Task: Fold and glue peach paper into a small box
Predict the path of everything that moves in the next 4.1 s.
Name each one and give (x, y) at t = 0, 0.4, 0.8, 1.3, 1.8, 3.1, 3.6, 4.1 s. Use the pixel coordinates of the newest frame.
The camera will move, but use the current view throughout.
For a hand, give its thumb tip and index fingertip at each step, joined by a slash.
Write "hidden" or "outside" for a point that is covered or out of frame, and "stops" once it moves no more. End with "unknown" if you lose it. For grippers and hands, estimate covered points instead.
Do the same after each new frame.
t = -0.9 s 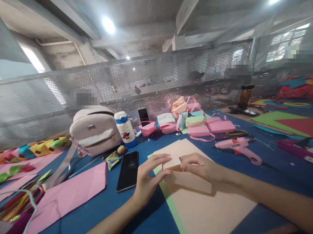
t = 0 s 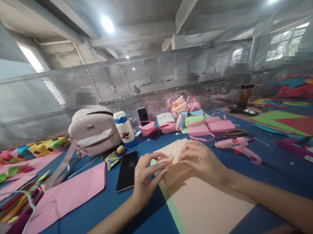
folded peach paper box: (175, 166) (177, 169) (171, 169) (169, 167) (168, 170) (168, 174) (169, 173) (173, 176)
left hand: (168, 167)/(172, 163) (166, 164)/(173, 160) (170, 167)/(165, 168) (171, 171)/(164, 175) (175, 174)/(164, 182) (171, 176)/(166, 183) (175, 173)/(168, 180) (178, 176)/(172, 176)
right hand: (179, 160)/(179, 164) (180, 154)/(180, 159) (175, 161)/(176, 164) (170, 175)/(173, 175) (174, 175)/(173, 179) (168, 182)/(173, 175) (175, 171)/(177, 171) (173, 176)/(175, 166)

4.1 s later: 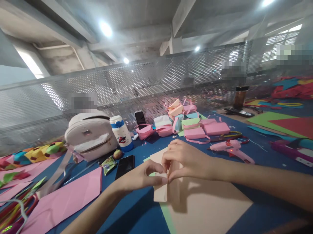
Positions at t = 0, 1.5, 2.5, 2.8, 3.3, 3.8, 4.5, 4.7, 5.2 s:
folded peach paper box: (165, 182) (165, 167) (168, 169) (168, 168) (166, 164) stops
left hand: (169, 182)/(165, 182) (161, 170)/(163, 158) (163, 174)/(164, 162) (161, 171)/(163, 163) (159, 167)/(161, 161) (158, 166)/(157, 165) (160, 168)/(156, 161) (160, 168)/(156, 162) (160, 169)/(161, 166)
right hand: (166, 182)/(168, 172) (172, 178)/(173, 178) (173, 180)/(179, 182) (172, 186)/(170, 180) (171, 170)/(167, 168) (170, 162)/(171, 164) (171, 163)/(172, 162) (172, 164)/(170, 160) (170, 165)/(168, 163)

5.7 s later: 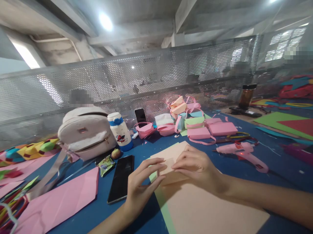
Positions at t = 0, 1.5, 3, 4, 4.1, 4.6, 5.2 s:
folded peach paper box: (170, 170) (162, 180) (170, 160) (167, 161) (167, 163) (162, 165) (159, 163)
left hand: (163, 175)/(167, 168) (162, 191)/(163, 177) (165, 174)/(157, 174) (169, 171)/(167, 175) (170, 169)/(167, 176) (167, 159)/(160, 173) (165, 159)/(162, 167)
right hand: (176, 170)/(171, 170) (165, 170)/(166, 178) (175, 169)/(174, 174) (171, 171)/(170, 174) (170, 173)/(171, 175) (166, 164)/(166, 166) (162, 158)/(164, 164)

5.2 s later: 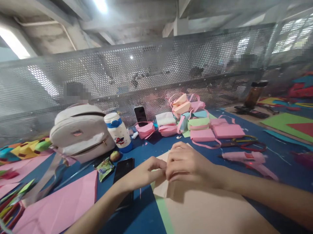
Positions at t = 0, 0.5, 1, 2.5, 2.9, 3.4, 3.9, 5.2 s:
folded peach paper box: (164, 179) (165, 173) (165, 172) (168, 171) (168, 172) (166, 170) (164, 168) (165, 158)
left hand: (170, 173)/(167, 182) (161, 171)/(157, 148) (166, 182)/(163, 159) (162, 180)/(167, 160) (158, 176)/(164, 162) (157, 175)/(165, 167) (161, 174)/(159, 157) (172, 188)/(163, 161)
right hand: (168, 177)/(170, 181) (167, 170)/(169, 174) (166, 171)/(168, 171) (170, 171)/(167, 163) (168, 170)/(168, 171) (167, 169)/(167, 172) (167, 166)/(169, 169) (170, 153)/(172, 154)

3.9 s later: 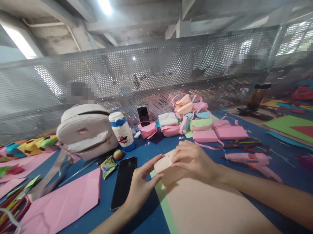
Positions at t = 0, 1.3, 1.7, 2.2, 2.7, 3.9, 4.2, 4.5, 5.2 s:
folded peach paper box: (168, 166) (169, 156) (168, 155) (170, 165) (171, 173) (197, 208) (195, 208) (199, 204) (198, 211)
left hand: (164, 172)/(162, 155) (175, 186)/(167, 159) (167, 165)/(168, 156) (164, 165)/(166, 162) (169, 170)/(168, 162) (181, 223)/(184, 228) (195, 230)/(197, 225) (196, 227)/(200, 217) (192, 232)/(196, 220)
right hand: (171, 163)/(172, 167) (174, 152)/(175, 153) (170, 163)/(164, 161) (170, 169)/(159, 166) (173, 175)/(160, 170) (191, 185)/(176, 172) (200, 196)/(187, 194) (195, 205)/(182, 194) (199, 201)/(188, 199)

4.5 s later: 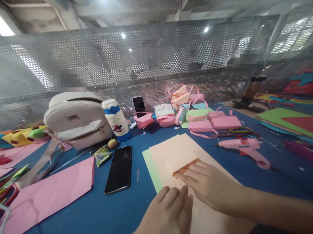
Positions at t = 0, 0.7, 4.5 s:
folded peach paper box: (191, 185) (190, 191) (204, 182)
left hand: (187, 205)/(191, 196) (183, 209)/(188, 199) (181, 216)/(180, 185)
right hand: (188, 186)/(175, 177) (191, 183)/(180, 182) (182, 156)/(174, 160)

